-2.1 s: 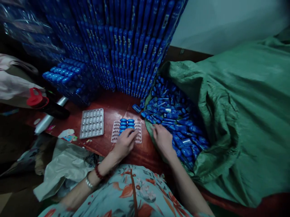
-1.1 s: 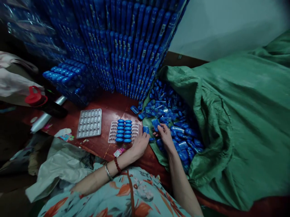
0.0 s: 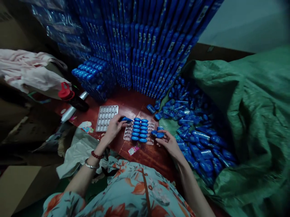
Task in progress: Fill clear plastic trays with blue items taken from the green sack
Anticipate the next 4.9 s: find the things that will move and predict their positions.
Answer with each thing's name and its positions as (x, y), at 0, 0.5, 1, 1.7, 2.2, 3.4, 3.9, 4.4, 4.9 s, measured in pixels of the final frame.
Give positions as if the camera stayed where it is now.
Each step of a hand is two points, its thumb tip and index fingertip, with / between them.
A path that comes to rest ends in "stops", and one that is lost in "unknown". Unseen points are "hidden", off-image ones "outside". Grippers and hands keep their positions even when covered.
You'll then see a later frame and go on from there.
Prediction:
small blue item: (157, 134) (154, 136) (154, 136) (152, 134) (151, 124) (150, 125) (150, 125) (151, 127) (151, 127)
left hand: (125, 120)/(125, 118) (127, 121)/(129, 120) (125, 119)/(128, 119) (127, 123)/(129, 123) (126, 122)/(132, 119) (128, 123)/(134, 121) (128, 124)/(135, 121) (136, 115)/(138, 112) (143, 108)/(144, 108)
right hand: (157, 138)/(158, 132) (155, 135)/(156, 136) (157, 135)/(155, 135) (151, 138)/(152, 131) (151, 124)/(152, 123) (154, 126)/(151, 124) (152, 127)/(151, 125) (159, 122)/(156, 119) (167, 121)/(165, 118)

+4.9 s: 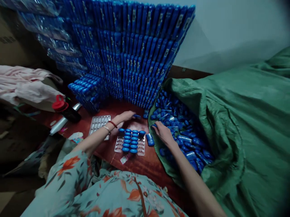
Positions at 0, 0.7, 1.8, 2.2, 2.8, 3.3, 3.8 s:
small blue item: (137, 117) (116, 135) (120, 133) (122, 133) (120, 132) stops
small blue item: (155, 126) (141, 136) (139, 138) (140, 138) (139, 136) stops
small blue item: hidden hidden hidden hidden hidden (158, 127) (158, 140)
left hand: (133, 117)/(134, 117) (113, 136)/(115, 134) unknown
right hand: (154, 127)/(153, 125) (144, 139)/(141, 137) (142, 143)/(138, 138) (142, 143)/(138, 136) (152, 138)/(150, 131) (155, 130)/(159, 123) (159, 139)/(161, 136)

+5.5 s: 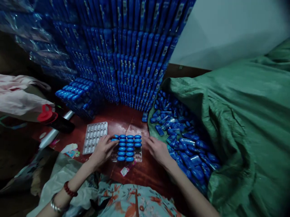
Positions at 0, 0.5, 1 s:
small blue item: (145, 118) (145, 115) (123, 129)
small blue item: (159, 130) (155, 132) (149, 151)
left hand: (115, 143)/(120, 140) (148, 121)/(149, 117) (120, 130)/(122, 129)
right hand: (147, 142)/(143, 137) (157, 135)/(157, 127) (153, 153)/(150, 148)

